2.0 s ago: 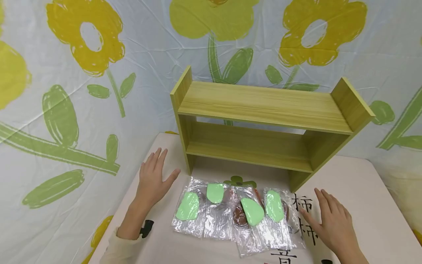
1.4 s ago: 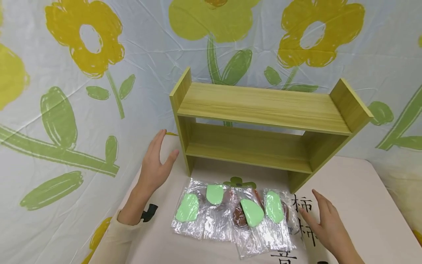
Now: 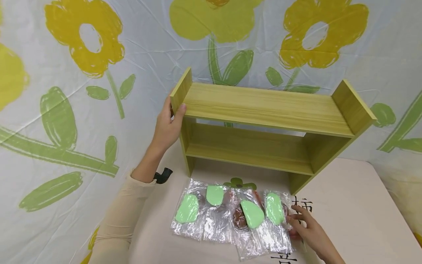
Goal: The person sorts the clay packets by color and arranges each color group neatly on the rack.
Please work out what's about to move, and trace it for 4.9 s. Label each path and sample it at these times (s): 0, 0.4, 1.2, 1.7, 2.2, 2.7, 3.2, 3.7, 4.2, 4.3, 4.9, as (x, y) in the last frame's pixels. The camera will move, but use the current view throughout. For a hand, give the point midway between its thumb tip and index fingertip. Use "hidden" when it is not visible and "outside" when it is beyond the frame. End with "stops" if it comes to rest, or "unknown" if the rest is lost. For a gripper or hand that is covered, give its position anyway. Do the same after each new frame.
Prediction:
clear packet of oblong green clay: (276, 215) (276, 215) (275, 216) (279, 216) (279, 210) (259, 196) (227, 178) (200, 166) (195, 157) stops
right hand: (291, 213) (290, 215) (284, 225) (289, 223) (291, 219) (271, 203) (236, 183) (209, 170) (202, 165) (200, 166) (190, 186)

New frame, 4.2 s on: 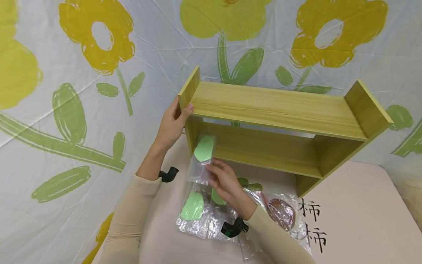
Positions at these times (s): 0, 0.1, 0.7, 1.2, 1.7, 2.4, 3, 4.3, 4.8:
clear packet of oblong green clay: (202, 155) (203, 154) (202, 153) (205, 142) stops
right hand: (209, 164) (207, 165) (196, 184) (200, 169) (201, 171) (234, 186) (267, 201) (268, 224) (266, 221)

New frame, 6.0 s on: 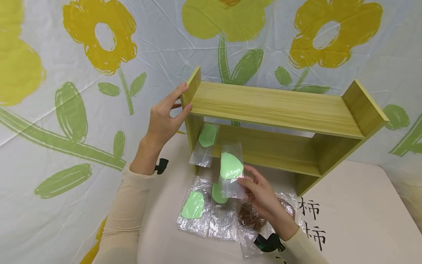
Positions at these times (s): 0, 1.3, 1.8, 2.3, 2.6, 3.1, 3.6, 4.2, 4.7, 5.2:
clear packet of teardrop green clay: (231, 169) (225, 151) (224, 145) stops
right hand: (240, 174) (228, 179) (227, 170) (230, 174) (236, 178) (244, 190) (243, 215) (238, 216) (232, 216) (232, 211)

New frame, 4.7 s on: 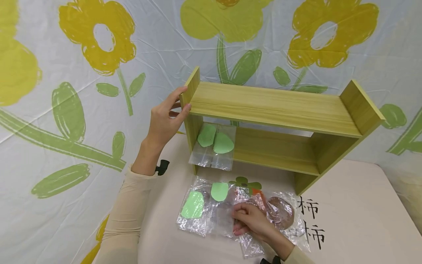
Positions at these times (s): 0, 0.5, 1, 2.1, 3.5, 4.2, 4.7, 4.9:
clear packet of small rounded green clay: (221, 206) (221, 205) (226, 202) (252, 193) (249, 160) (249, 154) (248, 147) (248, 147)
right hand: (232, 216) (232, 211) (238, 207) (267, 203) (260, 176) (255, 182) (256, 173) (256, 173)

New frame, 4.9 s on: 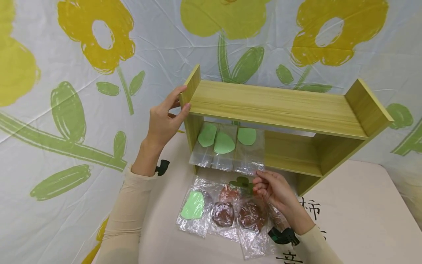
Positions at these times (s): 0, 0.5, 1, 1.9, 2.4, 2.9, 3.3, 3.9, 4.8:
clear packet of broad green clay: (194, 205) (194, 205) (194, 205) (194, 205) (193, 205) (192, 206) (192, 206) (193, 206) (228, 211)
right hand: (258, 175) (250, 181) (237, 192) (221, 196) (213, 200) (210, 198) (208, 201) (209, 198) (243, 202)

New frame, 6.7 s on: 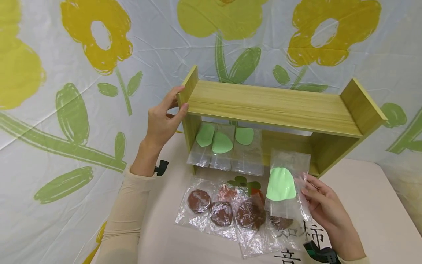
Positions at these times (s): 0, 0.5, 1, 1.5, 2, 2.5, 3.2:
clear packet of broad green clay: (283, 186) (280, 172) (279, 170) (278, 168) (279, 163) (280, 160) (279, 154)

